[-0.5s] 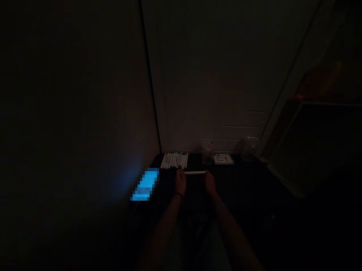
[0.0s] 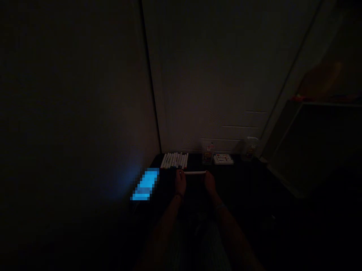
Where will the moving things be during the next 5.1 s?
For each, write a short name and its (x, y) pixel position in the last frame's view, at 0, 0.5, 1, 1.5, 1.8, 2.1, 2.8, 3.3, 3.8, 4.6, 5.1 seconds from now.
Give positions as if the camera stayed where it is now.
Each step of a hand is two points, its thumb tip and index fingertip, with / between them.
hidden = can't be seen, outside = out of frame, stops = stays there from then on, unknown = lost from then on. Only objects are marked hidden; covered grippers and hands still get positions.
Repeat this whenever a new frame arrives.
white marker pen: (195, 172) (194, 172) (195, 173) (194, 173) (194, 173) (194, 172) (194, 172) (197, 174) (198, 175) (202, 174) (197, 173)
left hand: (183, 172)/(185, 172) (184, 172)/(185, 172) (184, 172)/(185, 172) (184, 172)/(185, 172) (184, 172)/(185, 172) (183, 171)/(184, 171) (190, 172)/(190, 167) (202, 182)/(203, 175) (193, 175)/(195, 170) (195, 176)/(196, 174) (191, 172)/(189, 172)
right hand: (207, 172)/(203, 176) (205, 170)/(202, 175) (207, 170)/(203, 176) (206, 171)/(203, 175) (207, 170)/(203, 176) (205, 171)/(202, 172) (196, 177)/(196, 168) (198, 179)/(195, 170) (197, 175)/(195, 172) (202, 170)/(199, 174) (209, 169)/(206, 171)

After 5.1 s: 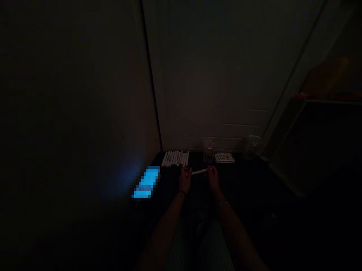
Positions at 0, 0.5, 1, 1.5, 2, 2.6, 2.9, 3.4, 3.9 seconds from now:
right hand: (210, 167)/(207, 169) (210, 169)/(207, 168) (206, 170)/(204, 171) (208, 169)/(205, 170) (209, 169)/(206, 169) (208, 169)/(206, 169) (207, 169)/(206, 169) (207, 169)/(207, 169) (203, 170)/(205, 170)

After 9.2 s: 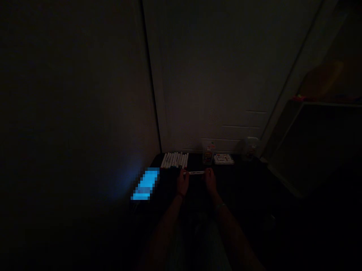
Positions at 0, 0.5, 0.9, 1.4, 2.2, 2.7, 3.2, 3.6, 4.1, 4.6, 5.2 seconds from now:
left hand: (188, 172)/(189, 173) (187, 172)/(188, 172) (187, 172)/(188, 173) (186, 172)/(188, 172) (187, 172)/(188, 170) (192, 175)/(192, 168) (193, 177)/(195, 170) (194, 177)/(195, 171) (197, 176)/(197, 172) (199, 178)/(198, 174) (190, 172)/(188, 166)
right hand: (208, 170)/(205, 172) (206, 171)/(205, 172) (206, 171)/(204, 172) (206, 171)/(204, 171) (208, 169)/(206, 172) (207, 169)/(206, 169) (206, 170)/(199, 173) (201, 173)/(195, 172) (197, 178)/(194, 172) (197, 178)/(194, 175) (195, 176)/(196, 177)

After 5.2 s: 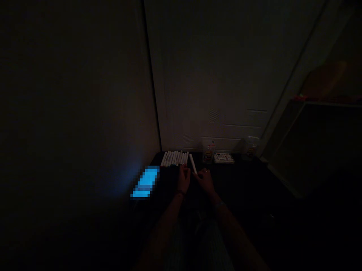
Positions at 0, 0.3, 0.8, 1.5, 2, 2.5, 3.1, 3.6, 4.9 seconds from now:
white marker pen: (193, 166) (194, 167) (194, 171) (197, 171) (195, 169) (192, 172) (196, 174) (203, 171) (197, 171)
left hand: (190, 171)/(188, 165) (192, 175)/(192, 164) (193, 176)/(194, 168) (194, 176)/(195, 172) (194, 177)/(196, 171) (193, 177)/(194, 172) (192, 177)/(196, 172) (198, 177)/(200, 172) (187, 170)/(188, 169)
right hand: (195, 174)/(196, 175) (196, 174)/(194, 174) (198, 172)/(197, 171) (197, 174)/(196, 170) (195, 175)/(195, 167) (194, 175)/(194, 169) (194, 176)/(194, 169) (203, 170)/(201, 168) (210, 168)/(206, 171)

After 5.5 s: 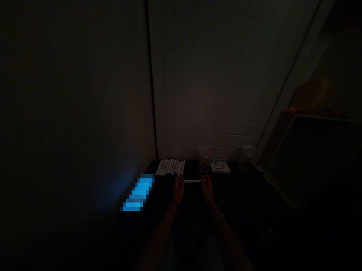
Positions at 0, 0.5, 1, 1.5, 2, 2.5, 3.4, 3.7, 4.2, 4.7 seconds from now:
right hand: (205, 179)/(203, 177) (203, 178)/(201, 180) (201, 179)/(200, 180) (202, 180)/(200, 180) (203, 180)/(201, 180) (203, 179)/(201, 180) (202, 180)/(200, 180) (202, 178)/(200, 183) (198, 181)/(199, 180) (196, 181)/(199, 183)

